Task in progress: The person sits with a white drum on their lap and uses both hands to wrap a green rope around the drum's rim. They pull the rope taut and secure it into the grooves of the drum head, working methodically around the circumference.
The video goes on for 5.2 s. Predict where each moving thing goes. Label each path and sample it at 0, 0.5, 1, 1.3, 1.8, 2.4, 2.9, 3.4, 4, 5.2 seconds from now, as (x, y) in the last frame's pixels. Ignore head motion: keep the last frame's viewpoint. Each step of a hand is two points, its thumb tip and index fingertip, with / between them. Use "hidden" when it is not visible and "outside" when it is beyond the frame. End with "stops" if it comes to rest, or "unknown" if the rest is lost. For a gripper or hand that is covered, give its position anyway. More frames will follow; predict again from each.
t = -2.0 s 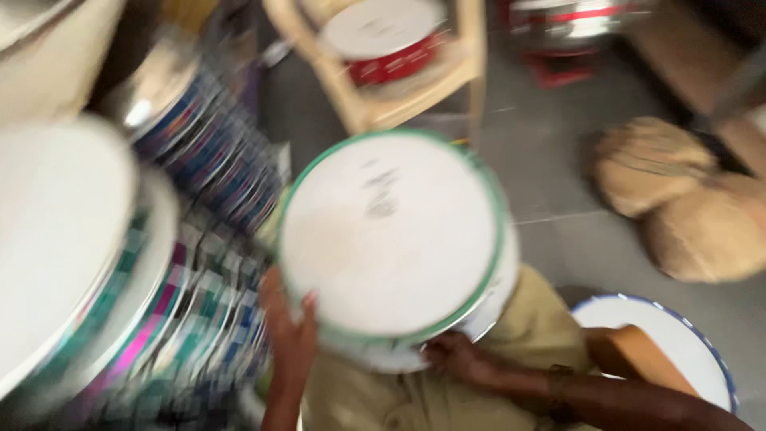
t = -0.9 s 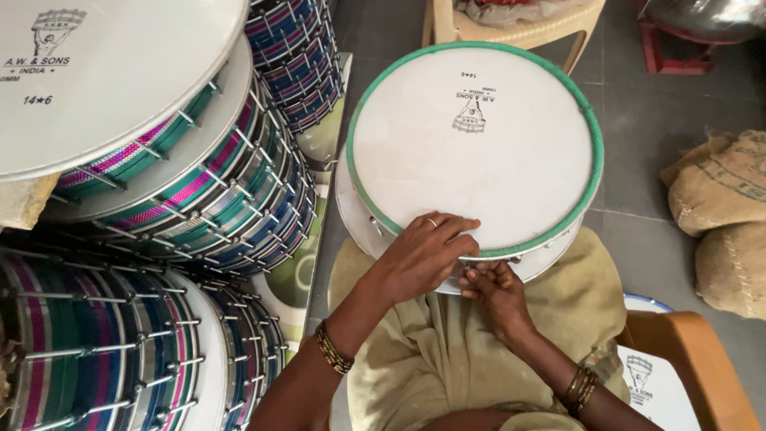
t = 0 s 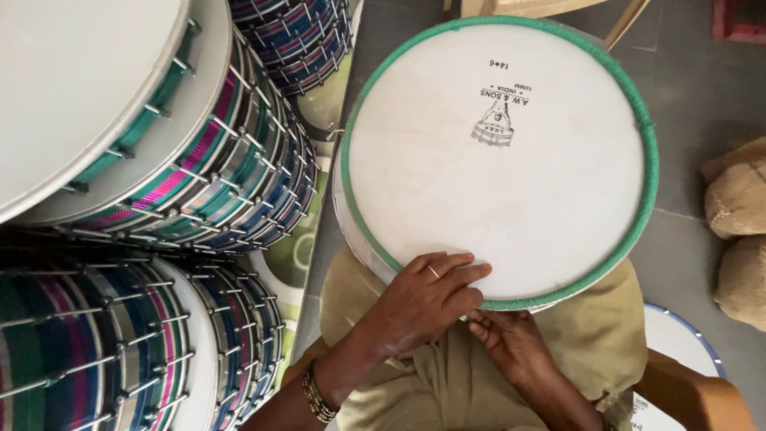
metal tension hook: (464, 318) (479, 322) (485, 324) (485, 326) (484, 317) (485, 316) (487, 310) stops
left hand: (462, 306)/(469, 296) (461, 309)/(472, 298) (475, 322)/(474, 302) (473, 319)/(473, 303) (485, 325)/(476, 301) (489, 318)/(478, 300) stops
right hand: (487, 307)/(485, 298) (489, 307)/(488, 295) (487, 308)/(483, 298) (485, 313)/(476, 303) (487, 312)/(477, 301) (477, 314)/(467, 306) (481, 299)/(461, 302) (489, 298)/(469, 301) stops

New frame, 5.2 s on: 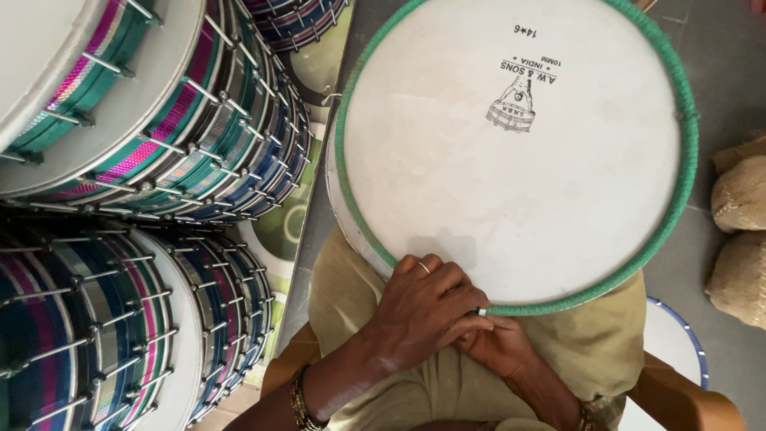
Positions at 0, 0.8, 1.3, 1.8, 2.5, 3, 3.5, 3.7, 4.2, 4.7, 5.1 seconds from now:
white drum with green rim: (515, 145) (514, 145) (515, 145) (513, 146) (514, 145) (511, 148) (498, 163) (492, 155) (497, 158) stops
metal tension hook: (481, 311) (482, 310) (481, 310) (482, 310) (482, 309) (482, 306) (370, 7) stops
left hand: (487, 329)/(478, 303) (482, 328)/(479, 303) (483, 327)/(480, 303) (483, 328)/(479, 306) (481, 328)/(480, 304) (479, 335)/(476, 305) (382, 226)/(319, 175) (367, 219)/(303, 170) (374, 258)/(354, 236) (357, 212)/(327, 175) (326, 183)/(298, 156)
right hand: (479, 310)/(468, 302) (475, 310)/(464, 308) (466, 311)/(457, 298) (465, 305)/(459, 298) (472, 306)/(461, 301) (465, 309)/(459, 302) outside/(463, 404) (648, 280)/(640, 268) (652, 106)/(674, 65) (662, 144)/(686, 97) (623, 252)/(676, 211)

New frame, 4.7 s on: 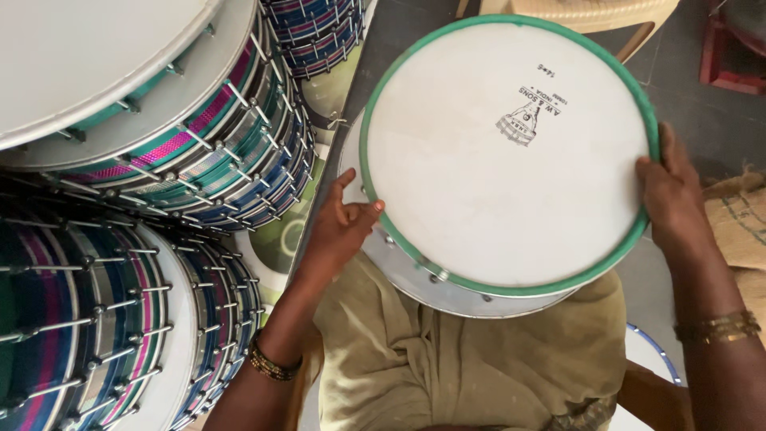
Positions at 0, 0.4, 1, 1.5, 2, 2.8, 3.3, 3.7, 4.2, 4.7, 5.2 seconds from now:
white drum with green rim: (509, 158) (511, 160) (497, 170) (491, 165) (507, 156) (506, 154) (507, 150) (505, 153) (502, 152) (504, 159) (512, 150)
left hand: (381, 205)/(352, 174) (355, 178)/(327, 156) (385, 235)/(346, 200) (376, 232)/(348, 198) (365, 97)/(363, 76) (459, 299)/(469, 276) (479, 299)/(482, 274) (545, 300)/(559, 254) (538, 292)/(557, 259) (531, 297)/(556, 263) (516, 297)/(545, 266)
right hand: (642, 162)/(660, 128) (613, 247)/(655, 218) (658, 133)/(648, 126) (640, 160)/(635, 147) (598, 271)/(611, 261) (540, 302)/(533, 278) (546, 291)/(539, 273) (577, 292)/(573, 265) (572, 289)/(569, 269) (579, 292)/(580, 269) (532, 326)/(530, 305)

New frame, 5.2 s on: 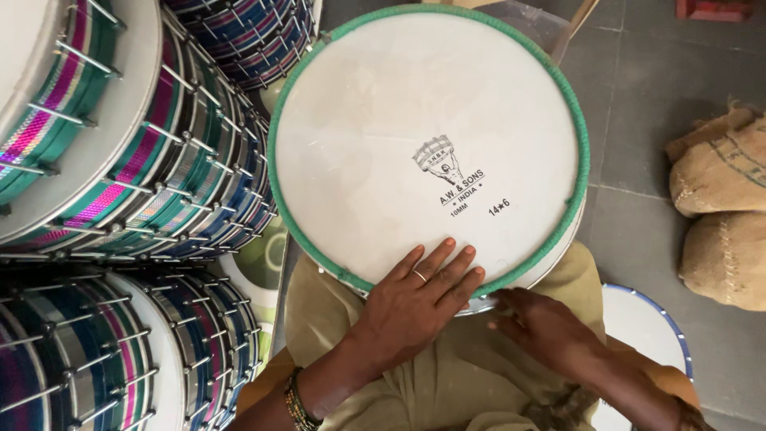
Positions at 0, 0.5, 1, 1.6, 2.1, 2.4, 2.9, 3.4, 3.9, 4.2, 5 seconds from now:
metal tension hook: hidden hidden (487, 297) (497, 308) (499, 297) (499, 287) hidden hidden hidden hidden hidden
left hand: (455, 305)/(479, 270) (458, 303)/(477, 270) (454, 300)/(476, 270) (453, 299)/(475, 270) (469, 313)/(478, 271) (469, 312)/(479, 272) (490, 299)/(488, 277) (485, 295)/(488, 277) (483, 295)/(490, 278) (488, 298)/(490, 280) (482, 297)/(490, 277)
right hand: (493, 322)/(493, 299) (478, 312)/(469, 306) (491, 305)/(482, 282) (491, 313)/(478, 299) (494, 305)/(486, 294) (493, 304)/(486, 291) (489, 304)/(484, 292) (495, 296)/(483, 292) (484, 304)/(473, 296) (489, 293)/(483, 313) (483, 300)/(484, 312)

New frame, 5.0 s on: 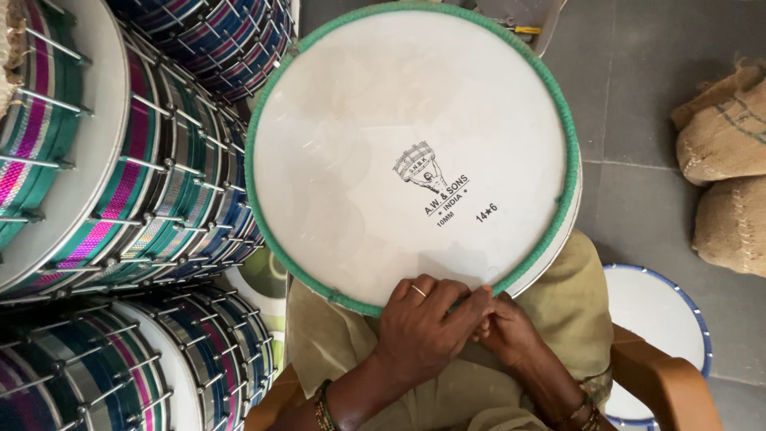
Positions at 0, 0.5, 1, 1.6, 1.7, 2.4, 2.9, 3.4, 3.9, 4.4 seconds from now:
white drum with green rim: (412, 162) (415, 169) (406, 168) (413, 160) (415, 163) (428, 159) (430, 159) (417, 169) (421, 164) (421, 160)
metal tension hook: hidden hidden hidden (488, 290) (494, 289) (532, 269) stops
metal tension hook: hidden hidden hidden hidden hidden hidden (496, 299) (497, 314) hidden hidden
left hand: (478, 310)/(484, 290) (477, 318)/(487, 290) (472, 315)/(482, 290) (467, 316)/(462, 276) (438, 301)/(430, 267) (446, 333)/(449, 306) (449, 320)/(472, 297) (455, 323)/(485, 304) (460, 325)/(472, 314) (458, 324)/(480, 307)
right hand: (484, 302)/(486, 314) (491, 292)/(481, 305) (498, 289)/(488, 298) (513, 265)/(483, 270) (521, 261)/(495, 280) (484, 312)/(489, 287) (486, 304)/(485, 287) (486, 311)/(496, 293) (487, 311)/(494, 291) (491, 290)/(474, 295)

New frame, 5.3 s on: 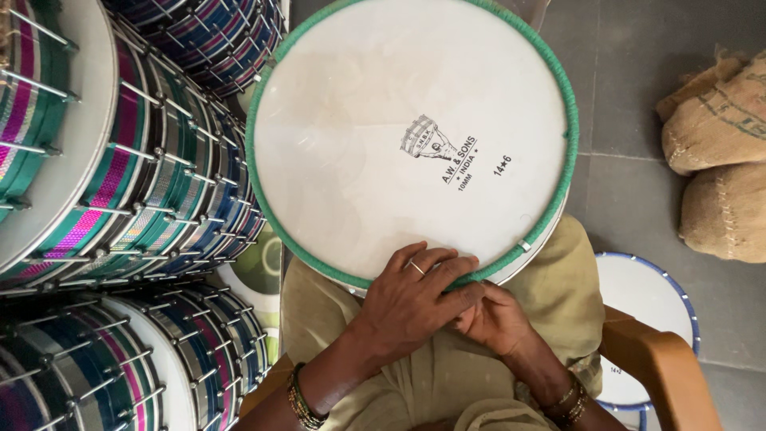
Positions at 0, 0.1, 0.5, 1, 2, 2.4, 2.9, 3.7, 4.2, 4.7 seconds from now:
white drum with green rim: (412, 144) (411, 144) (410, 144) (412, 143) (411, 145) (413, 145) (413, 151) (406, 163) stops
left hand: (457, 303)/(477, 286) (457, 303)/(477, 287) (456, 304)/(476, 287) (458, 303)/(479, 288) (459, 304)/(476, 289) (467, 307)/(466, 296) stops
right hand: (477, 279)/(460, 280) (484, 282)/(464, 278) (483, 284)/(467, 286) (482, 280)/(466, 278) (481, 274)/(463, 283) (473, 297)/(474, 273) (472, 291)/(475, 271) (483, 307)/(478, 286) (483, 306)/(477, 280) (471, 309)/(468, 279)

